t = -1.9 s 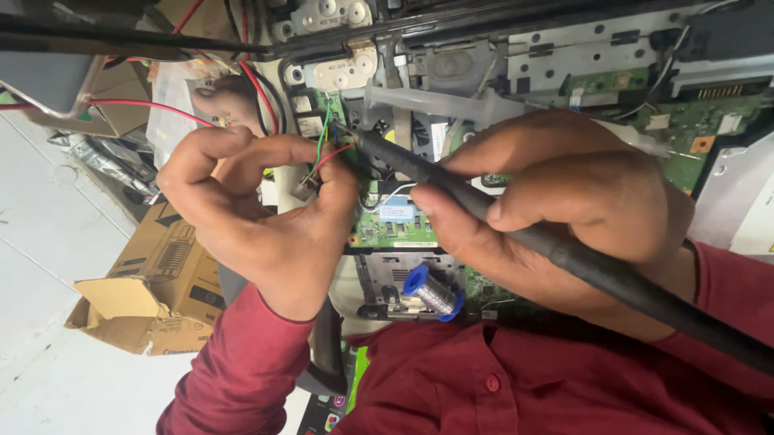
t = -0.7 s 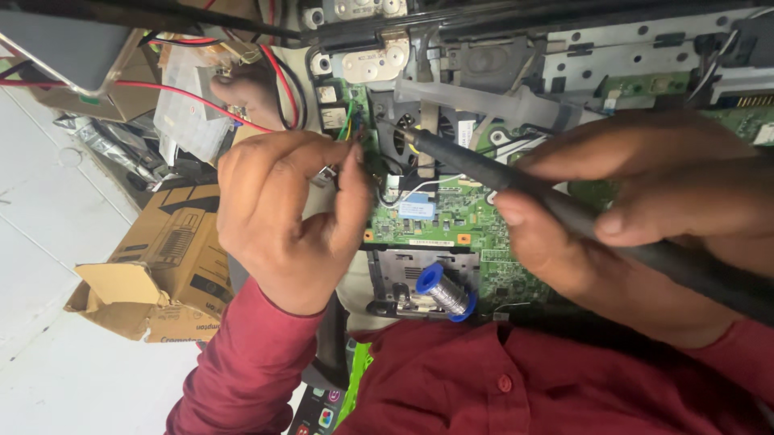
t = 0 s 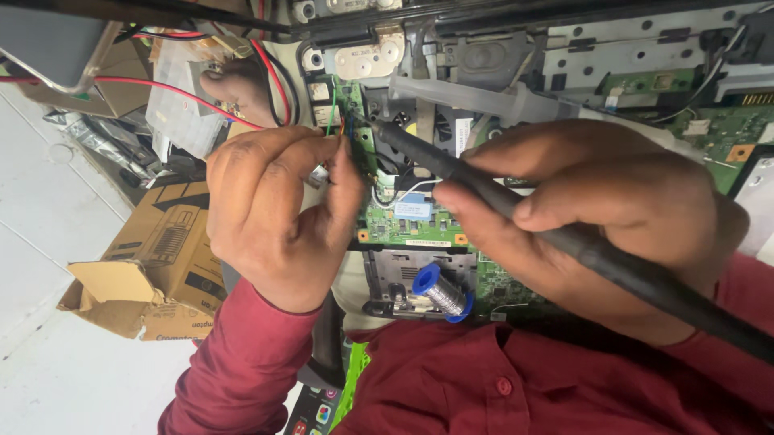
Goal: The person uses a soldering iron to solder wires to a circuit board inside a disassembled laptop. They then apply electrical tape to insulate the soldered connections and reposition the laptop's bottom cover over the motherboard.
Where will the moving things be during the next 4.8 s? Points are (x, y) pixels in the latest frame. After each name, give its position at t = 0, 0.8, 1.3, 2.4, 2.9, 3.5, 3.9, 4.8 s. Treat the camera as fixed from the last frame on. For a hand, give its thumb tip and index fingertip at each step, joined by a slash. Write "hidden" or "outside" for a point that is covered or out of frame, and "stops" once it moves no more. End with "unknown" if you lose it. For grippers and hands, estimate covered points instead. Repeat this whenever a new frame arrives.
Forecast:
black soldering iron: (559, 234) (567, 236) (564, 238) (564, 237) (651, 223) outside (748, 191) (714, 237)
multicolored wire bundle with small connector: (333, 135) (342, 132) (344, 134) (343, 131) (344, 141) (367, 113) (352, 129) (339, 143)
left hand: (340, 143)/(329, 139) (349, 140)/(337, 137) (349, 145)/(337, 145) (351, 139)/(338, 144) (310, 109)/(300, 106) (356, 80)/(349, 79) (322, 70)/(320, 64) (330, 125)/(317, 110)
right hand: (451, 212)/(530, 201) (451, 220)/(530, 194) (444, 220)/(527, 193) (445, 215)/(528, 196) (548, 195)/(601, 188) (766, 187)/outside (712, 184)/outside (647, 200)/outside

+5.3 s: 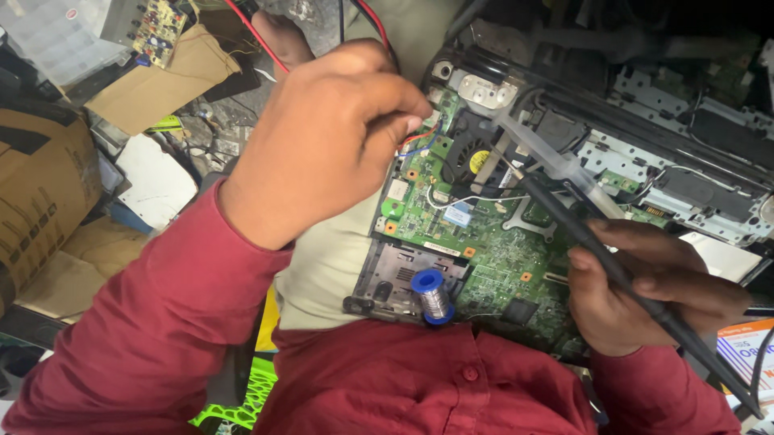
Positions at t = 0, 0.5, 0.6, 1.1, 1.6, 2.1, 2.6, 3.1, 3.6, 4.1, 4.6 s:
black soldering iron: (617, 275) (599, 225) (593, 218) (587, 230) (584, 227) (579, 232) (559, 235) (561, 237) (557, 234) (557, 232) (569, 233)
multicolored wire bundle with small connector: (417, 138) (422, 133) (424, 130) (423, 128) (419, 130) (416, 119) stops
left hand: (410, 125)/(418, 113) (409, 126)/(420, 114) (412, 126)/(420, 111) (404, 129)/(418, 117) (409, 118)/(416, 79) (407, 113)/(407, 76) stops
right hand: (579, 240)/(661, 263) (554, 207)/(592, 213) (550, 194)/(586, 203) (537, 208)/(583, 216) (540, 202)/(587, 217) (535, 204)/(583, 216) (517, 211)/(553, 227) (522, 217)/(564, 227) (517, 214)/(561, 227) (517, 215)/(556, 227) (530, 217)/(571, 224)

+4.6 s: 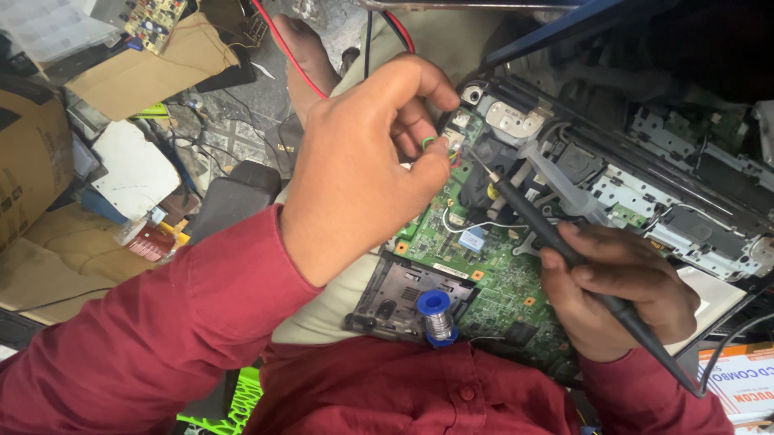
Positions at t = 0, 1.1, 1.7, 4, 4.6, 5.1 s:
multicolored wire bundle with small connector: (447, 151) (448, 150) (449, 150) (456, 124) (479, 125) (459, 168)
left hand: (439, 144)/(442, 106) (439, 144)/(444, 103) (443, 145)/(446, 103) (439, 123)/(445, 85) (480, 97)/(456, 85) (449, 187)/(418, 165)

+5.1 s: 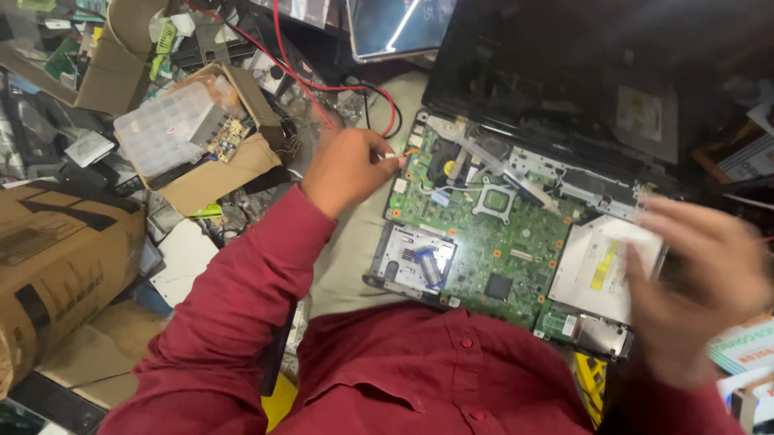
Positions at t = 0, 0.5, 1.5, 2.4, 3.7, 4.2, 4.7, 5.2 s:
multicolored wire bundle with small connector: (408, 153) (418, 162) (423, 130) (429, 132) (432, 140) (432, 139) (422, 142) (431, 140)
left hand: (402, 162)/(387, 158) (417, 166)/(417, 141) (423, 128)/(419, 114) (431, 157)/(436, 105) (426, 152)/(441, 86) (430, 150)/(446, 83) (418, 163)/(415, 129) (431, 153)/(414, 136)
right hand: (619, 234)/(638, 223) (486, 238)/(490, 217) (427, 140)/(427, 120) (449, 142)/(447, 121) (440, 150)/(446, 130) (440, 147)/(439, 128) (454, 134)/(450, 120) (456, 137)/(443, 127)

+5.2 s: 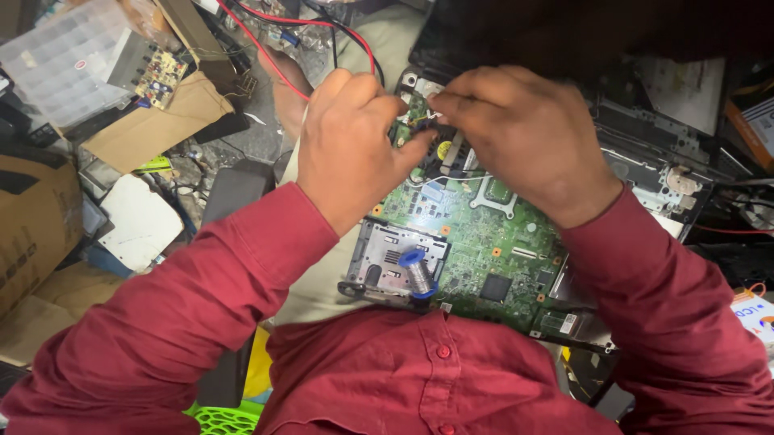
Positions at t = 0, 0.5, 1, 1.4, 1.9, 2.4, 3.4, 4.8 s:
multicolored wire bundle with small connector: (422, 120) (417, 109) (417, 110) (414, 111) (414, 109) (413, 110) (416, 125) (400, 116)
left hand: (422, 135)/(400, 113) (404, 128)/(394, 124) (400, 121)/(394, 114) (397, 119)/(389, 116) (397, 119)/(391, 117) (397, 125)/(392, 122) (407, 134)/(396, 128) (388, 125)/(380, 119)
right hand: (456, 118)/(440, 105) (435, 110)/(434, 94) (435, 113)/(432, 99) (430, 118)/(425, 95) (437, 122)/(432, 101) (421, 125)/(428, 99) (439, 125)/(433, 130) (418, 112)/(421, 105)

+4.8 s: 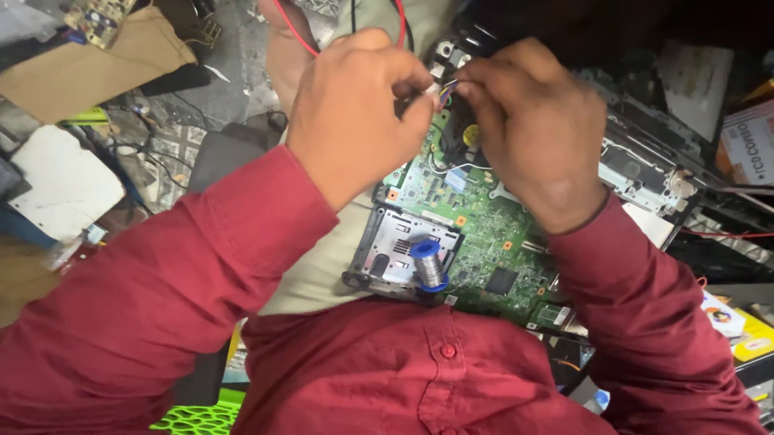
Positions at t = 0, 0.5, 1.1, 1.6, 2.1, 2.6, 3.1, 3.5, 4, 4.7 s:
multicolored wire bundle with small connector: (444, 89) (450, 93) (452, 92) (453, 95) (455, 95) (461, 103) (461, 98) (462, 106) (472, 114) (471, 115)
left hand: (428, 99)/(418, 91) (428, 109)/(430, 104) (441, 109)/(444, 90) (437, 104)/(444, 88) (440, 106)/(442, 93) (453, 116)/(454, 109) (450, 115)/(454, 101) (435, 123)/(452, 102) (457, 139)/(462, 107) (460, 136)/(457, 106)
right hand: (465, 88)/(471, 80) (477, 97)/(476, 80) (463, 98)/(465, 92) (472, 107)/(469, 100) (486, 117)/(477, 95) (482, 110)/(474, 99) (485, 104)/(476, 98) (472, 117)/(485, 96) (481, 123)/(492, 131) (477, 123)/(512, 108)

